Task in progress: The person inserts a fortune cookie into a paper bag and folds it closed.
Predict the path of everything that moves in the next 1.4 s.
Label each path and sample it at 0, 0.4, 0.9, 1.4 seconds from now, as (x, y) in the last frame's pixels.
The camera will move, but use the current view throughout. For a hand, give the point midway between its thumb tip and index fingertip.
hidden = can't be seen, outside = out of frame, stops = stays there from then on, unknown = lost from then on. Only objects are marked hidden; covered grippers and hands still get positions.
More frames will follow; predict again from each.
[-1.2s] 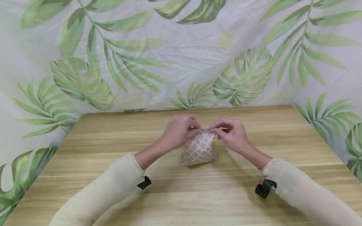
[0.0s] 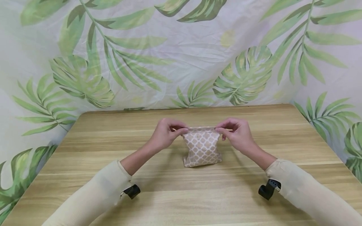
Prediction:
right hand: (209, 129) (204, 129) (202, 132) (201, 135)

